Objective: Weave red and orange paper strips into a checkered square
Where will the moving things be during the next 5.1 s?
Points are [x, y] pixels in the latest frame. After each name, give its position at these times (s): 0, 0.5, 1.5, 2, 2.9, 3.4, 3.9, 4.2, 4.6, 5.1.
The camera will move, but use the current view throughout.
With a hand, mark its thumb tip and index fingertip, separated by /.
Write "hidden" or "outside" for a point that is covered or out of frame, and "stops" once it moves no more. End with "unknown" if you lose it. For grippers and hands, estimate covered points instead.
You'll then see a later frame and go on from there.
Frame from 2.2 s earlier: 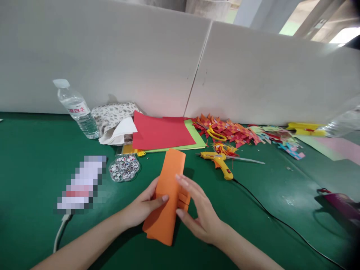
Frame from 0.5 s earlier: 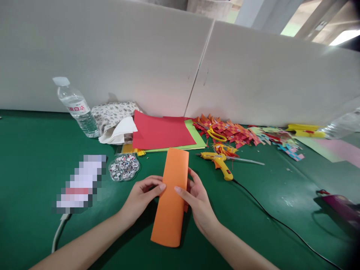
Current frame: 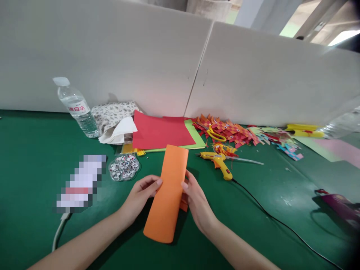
orange paper sheet: [170, 192] [178, 185] [181, 193] [183, 202] [163, 169] [166, 171] [174, 185] [173, 189] [169, 191] [169, 195]
left hand: [162, 180]/[163, 185] [156, 174]/[157, 177] [159, 179]/[160, 183] [157, 183]/[157, 187] [141, 170]/[143, 172] [144, 170]/[145, 172] [153, 174]/[152, 182] [155, 177]/[153, 184] [159, 182]/[156, 189] [164, 182]/[159, 186]
right hand: [183, 180]/[179, 168] [192, 177]/[191, 163] [208, 163]/[209, 154] [213, 166]/[221, 157] [190, 172]/[193, 159] [196, 170]/[192, 159] [192, 173]/[199, 156] [191, 177]/[196, 158] [187, 187]/[188, 171] [173, 203]/[169, 188]

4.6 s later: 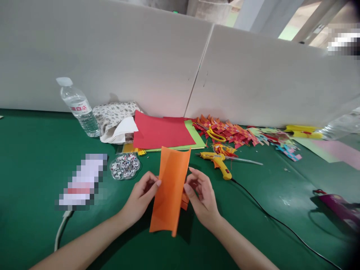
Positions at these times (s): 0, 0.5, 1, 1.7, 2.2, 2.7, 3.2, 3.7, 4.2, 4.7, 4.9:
orange paper sheet: [170, 190] [170, 193] [170, 194] [176, 199] stops
left hand: [160, 181]/[157, 188] [164, 181]/[160, 185] [165, 183]/[162, 188] [168, 188]/[166, 192] [170, 193]/[168, 194] [169, 194]/[167, 195] [171, 193]/[170, 194] [170, 194]/[168, 196] [169, 190]/[167, 196] [170, 191]/[169, 195] [170, 192]/[170, 193]
right hand: [188, 186]/[189, 170] [174, 201]/[170, 186] [173, 204]/[169, 188] [178, 187]/[184, 169] [175, 192]/[180, 178] [175, 195]/[181, 179] [176, 191]/[182, 176] [176, 193]/[182, 177] [175, 193]/[181, 178] [175, 191]/[182, 176] [175, 190]/[183, 176]

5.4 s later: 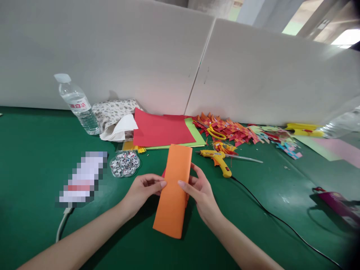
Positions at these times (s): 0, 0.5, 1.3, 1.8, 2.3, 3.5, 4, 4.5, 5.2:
orange paper sheet: [174, 189] [171, 184] [182, 167] [179, 166] [177, 165] [177, 164] [172, 164] [167, 167] [178, 192]
left hand: [167, 183]/[167, 184] [162, 179]/[161, 179] [164, 182]/[165, 193] [168, 188]/[165, 196] [167, 183]/[167, 189] [166, 183]/[163, 186] [165, 183]/[166, 183] [164, 182]/[165, 185] [172, 213]/[156, 215]
right hand: [181, 181]/[187, 164] [181, 180]/[189, 161] [183, 175]/[186, 165] [184, 175]/[188, 162] [176, 186]/[187, 163] [177, 183]/[188, 162] [172, 195]/[175, 168] [176, 184]/[180, 165] [185, 175]/[188, 165]

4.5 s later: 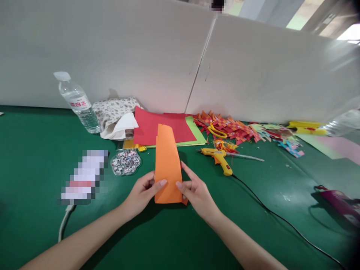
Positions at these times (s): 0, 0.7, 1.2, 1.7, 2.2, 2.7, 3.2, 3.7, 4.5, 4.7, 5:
orange paper sheet: [168, 165] [179, 190] [171, 205] [170, 205] [167, 197] [170, 209] [172, 214] [171, 213] [166, 210] stops
left hand: [164, 180]/[165, 183] [172, 210]/[157, 213] [169, 187]/[171, 202] [168, 186]/[171, 201] [163, 180]/[164, 193] [169, 191]/[157, 205] [170, 196]/[156, 209] [170, 194]/[156, 206] [166, 187]/[168, 203] [166, 186]/[169, 202] [166, 185]/[172, 199]
right hand: [176, 182]/[180, 163] [186, 173]/[189, 163] [176, 184]/[179, 167] [177, 180]/[179, 166] [178, 182]/[185, 161] [186, 174]/[185, 160] [195, 169]/[193, 158] [192, 168]/[192, 158] [184, 174]/[188, 159] [182, 177]/[186, 160] [180, 181]/[182, 163]

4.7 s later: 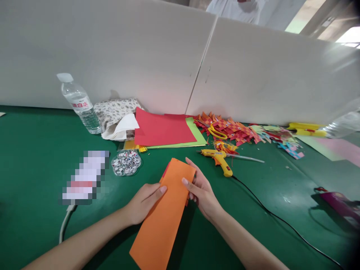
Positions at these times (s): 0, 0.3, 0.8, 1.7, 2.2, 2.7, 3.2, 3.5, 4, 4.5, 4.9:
orange paper sheet: [167, 209] [167, 208] [166, 204] [163, 182] [167, 187] [174, 195] [159, 192] [159, 192] [159, 188] stops
left hand: [167, 186]/[170, 202] [167, 185]/[172, 200] [163, 181]/[169, 194] [157, 171]/[160, 168] [167, 188]/[170, 174] [178, 215]/[176, 183] [147, 203]/[165, 186] [149, 200]/[166, 187] [162, 193]/[158, 188] [161, 193]/[159, 188] [161, 190]/[159, 188]
right hand: [183, 177]/[186, 161] [180, 182]/[183, 164] [175, 189]/[176, 169] [173, 185]/[172, 172] [183, 179]/[183, 188] [190, 180]/[187, 171] [181, 189]/[181, 179] [179, 187]/[176, 183] [184, 183]/[176, 183] [179, 184]/[177, 184] [172, 196]/[171, 185]

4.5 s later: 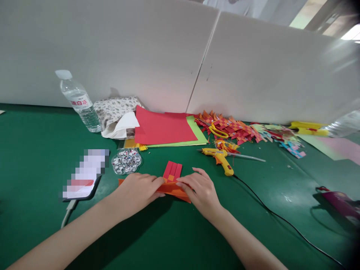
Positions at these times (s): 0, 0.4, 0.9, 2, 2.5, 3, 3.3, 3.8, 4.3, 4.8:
orange paper sheet: [160, 187] [160, 186] [164, 185] [169, 183] [171, 179] [171, 180] [171, 181] [175, 181] stops
left hand: [162, 192]/[160, 187] [161, 189]/[159, 187] [163, 188]/[157, 187] [165, 187]/[159, 186] [162, 183]/[165, 174] [159, 180]/[165, 176] [159, 182]/[165, 179] [161, 183]/[164, 175] [160, 178]/[162, 177] [161, 178]/[161, 177]
right hand: [179, 183]/[178, 183] [173, 196]/[172, 184] [181, 187]/[175, 181] [180, 184]/[173, 175] [184, 176]/[179, 169] stops

